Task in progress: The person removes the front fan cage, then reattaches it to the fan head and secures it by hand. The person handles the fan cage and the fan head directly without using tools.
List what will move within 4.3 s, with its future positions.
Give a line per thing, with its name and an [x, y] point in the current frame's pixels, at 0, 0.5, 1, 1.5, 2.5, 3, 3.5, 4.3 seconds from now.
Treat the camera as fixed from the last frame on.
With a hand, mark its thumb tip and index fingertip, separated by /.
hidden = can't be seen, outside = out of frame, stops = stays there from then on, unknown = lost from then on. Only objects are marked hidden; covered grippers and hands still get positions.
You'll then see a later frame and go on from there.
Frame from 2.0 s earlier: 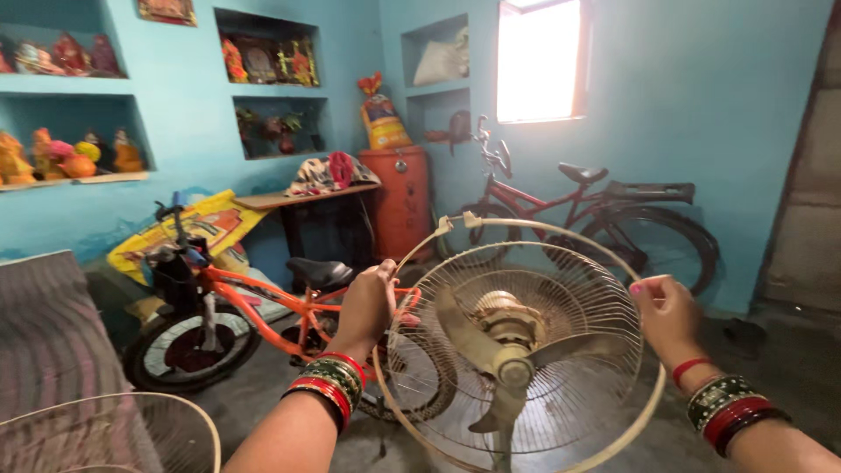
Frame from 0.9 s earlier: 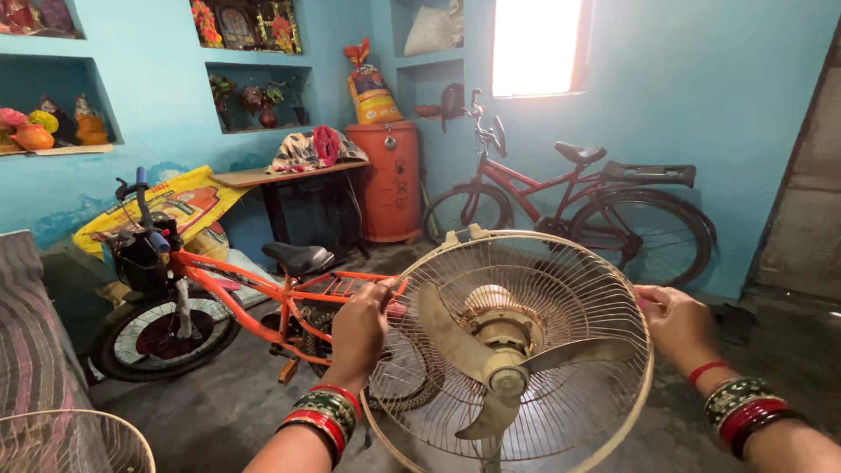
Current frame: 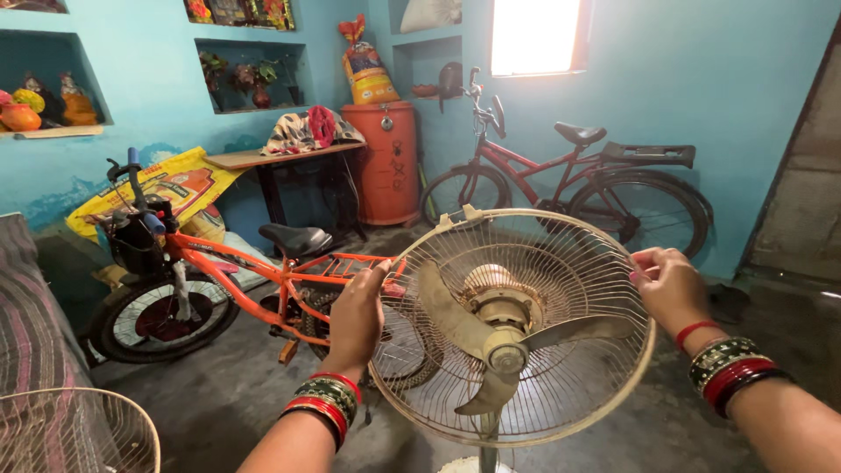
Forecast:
cream fan cage clamp ring: [513, 328] [508, 329] [509, 328] [507, 326] [517, 317] [528, 302] stops
left hand: [372, 288]/[386, 263] [375, 291]/[385, 269] [385, 290]/[377, 247] [392, 271]/[401, 235] [374, 353]/[363, 332] [406, 406]/[397, 398] [417, 415]/[416, 408] [417, 412]/[406, 411]
right hand: [632, 271]/[635, 259] [637, 274]/[632, 260] [628, 275]/[637, 250] [632, 268]/[622, 242] [645, 350]/[647, 349] [619, 414]/[615, 411] [608, 416]/[606, 412] [605, 412]/[622, 418]

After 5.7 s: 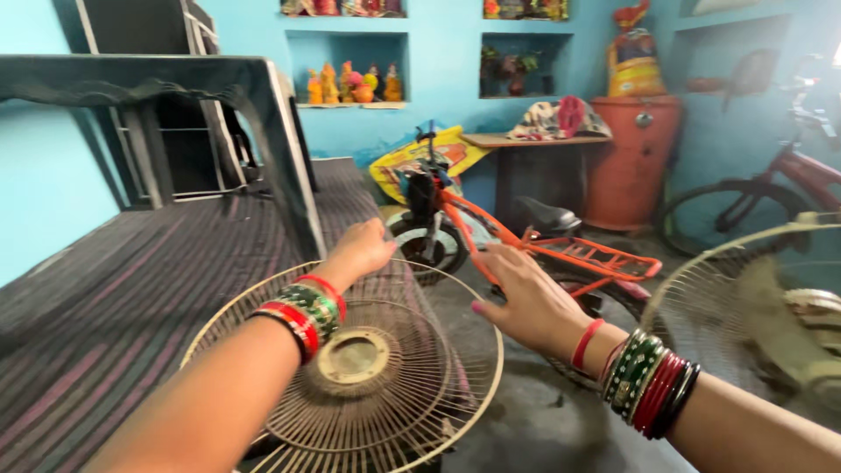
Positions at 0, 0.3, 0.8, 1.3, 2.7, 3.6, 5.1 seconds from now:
front wire fan cage with round badge: [351, 360] [360, 357] [372, 360] [368, 359] [770, 351] [800, 398] [798, 398]
left hand: [396, 243]/[381, 235] [276, 286]/[266, 268] [250, 315]/[258, 310] [228, 310]/[241, 296] [638, 235]/[640, 233] [668, 281]/[658, 275] [646, 311]/[642, 305]
right hand: [479, 309]/[477, 256] [466, 356]/[418, 330] [455, 377]/[445, 358] [491, 408]/[487, 395] outside outside outside

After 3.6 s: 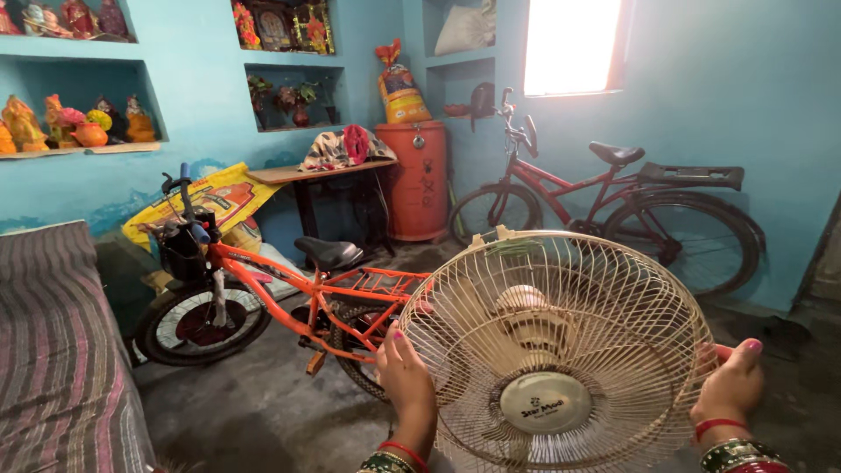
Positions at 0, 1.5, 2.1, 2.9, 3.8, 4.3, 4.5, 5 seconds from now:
front wire fan cage with round badge: [548, 374] [545, 376] [542, 379] [541, 394] [550, 399] [548, 390] [548, 378] [549, 370]
left hand: [397, 333]/[396, 325] [390, 366]/[394, 355] [387, 364]/[394, 359] [462, 317]/[410, 298] [470, 330]/[436, 324] [464, 330]/[426, 326] [458, 326]/[418, 320] [461, 330]/[417, 316]
right hand: [756, 344]/[712, 349] [681, 314]/[689, 311] [657, 308]/[677, 286] [657, 312]/[715, 312] [697, 352]/[709, 368] [700, 337]/[717, 352] [690, 312]/[712, 326] [686, 310]/[709, 318]

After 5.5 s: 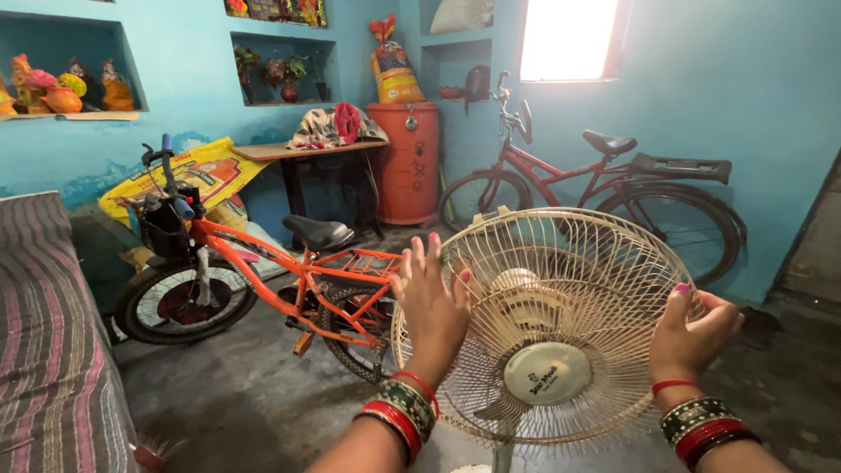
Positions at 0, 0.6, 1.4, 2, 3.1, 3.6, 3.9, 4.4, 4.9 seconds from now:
left hand: [465, 273]/[431, 234] [437, 265]/[442, 231] [437, 271]/[449, 223] [444, 265]/[449, 217] [440, 269]/[448, 223] [440, 269]/[450, 222] [437, 272]/[451, 229] [442, 272]/[438, 240] [440, 280]/[422, 242]
right hand: [678, 290]/[694, 303] [678, 294]/[695, 306] [681, 306]/[700, 316] [676, 301]/[699, 314] [500, 251]/[517, 205] [504, 250]/[518, 211] [507, 250]/[519, 209] stops

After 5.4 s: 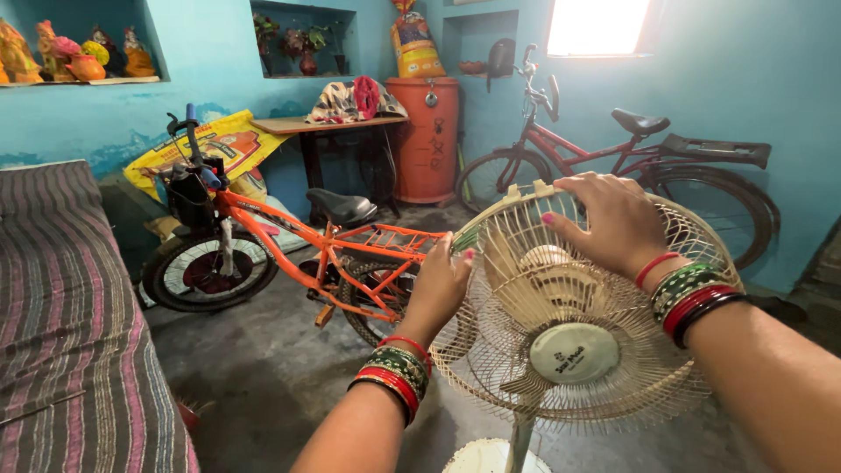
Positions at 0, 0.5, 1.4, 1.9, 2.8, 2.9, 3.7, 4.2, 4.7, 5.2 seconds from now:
left hand: [469, 254]/[448, 234] [472, 286]/[431, 250] [479, 282]/[453, 237] [498, 242]/[471, 222] [508, 221]/[496, 186] [511, 219]/[500, 185] [502, 197]/[508, 186] [559, 262]/[517, 178] [558, 265]/[523, 175] [551, 265]/[538, 176]
right hand: [548, 220]/[561, 185] [555, 216]/[565, 180] [597, 193]/[613, 203] [580, 194]/[597, 202] [568, 208]/[586, 224] [570, 208]/[587, 223] [571, 205]/[582, 219] [570, 204]/[584, 215] [567, 205]/[583, 218] [584, 204]/[594, 193]

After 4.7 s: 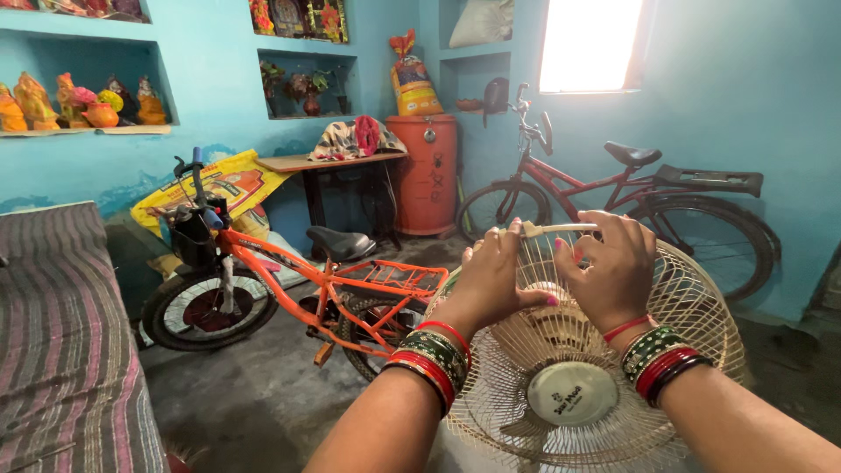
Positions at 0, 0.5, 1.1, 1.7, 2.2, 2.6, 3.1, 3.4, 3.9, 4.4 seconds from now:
right hand: [560, 245]/[577, 258] [576, 244]/[587, 233] [667, 272]/[695, 257] [693, 304]/[725, 303] [724, 341]/[718, 345] [730, 370]/[712, 370] [731, 372]/[719, 368] [733, 372]/[718, 363] [732, 365]/[715, 355] [743, 372]/[733, 354]

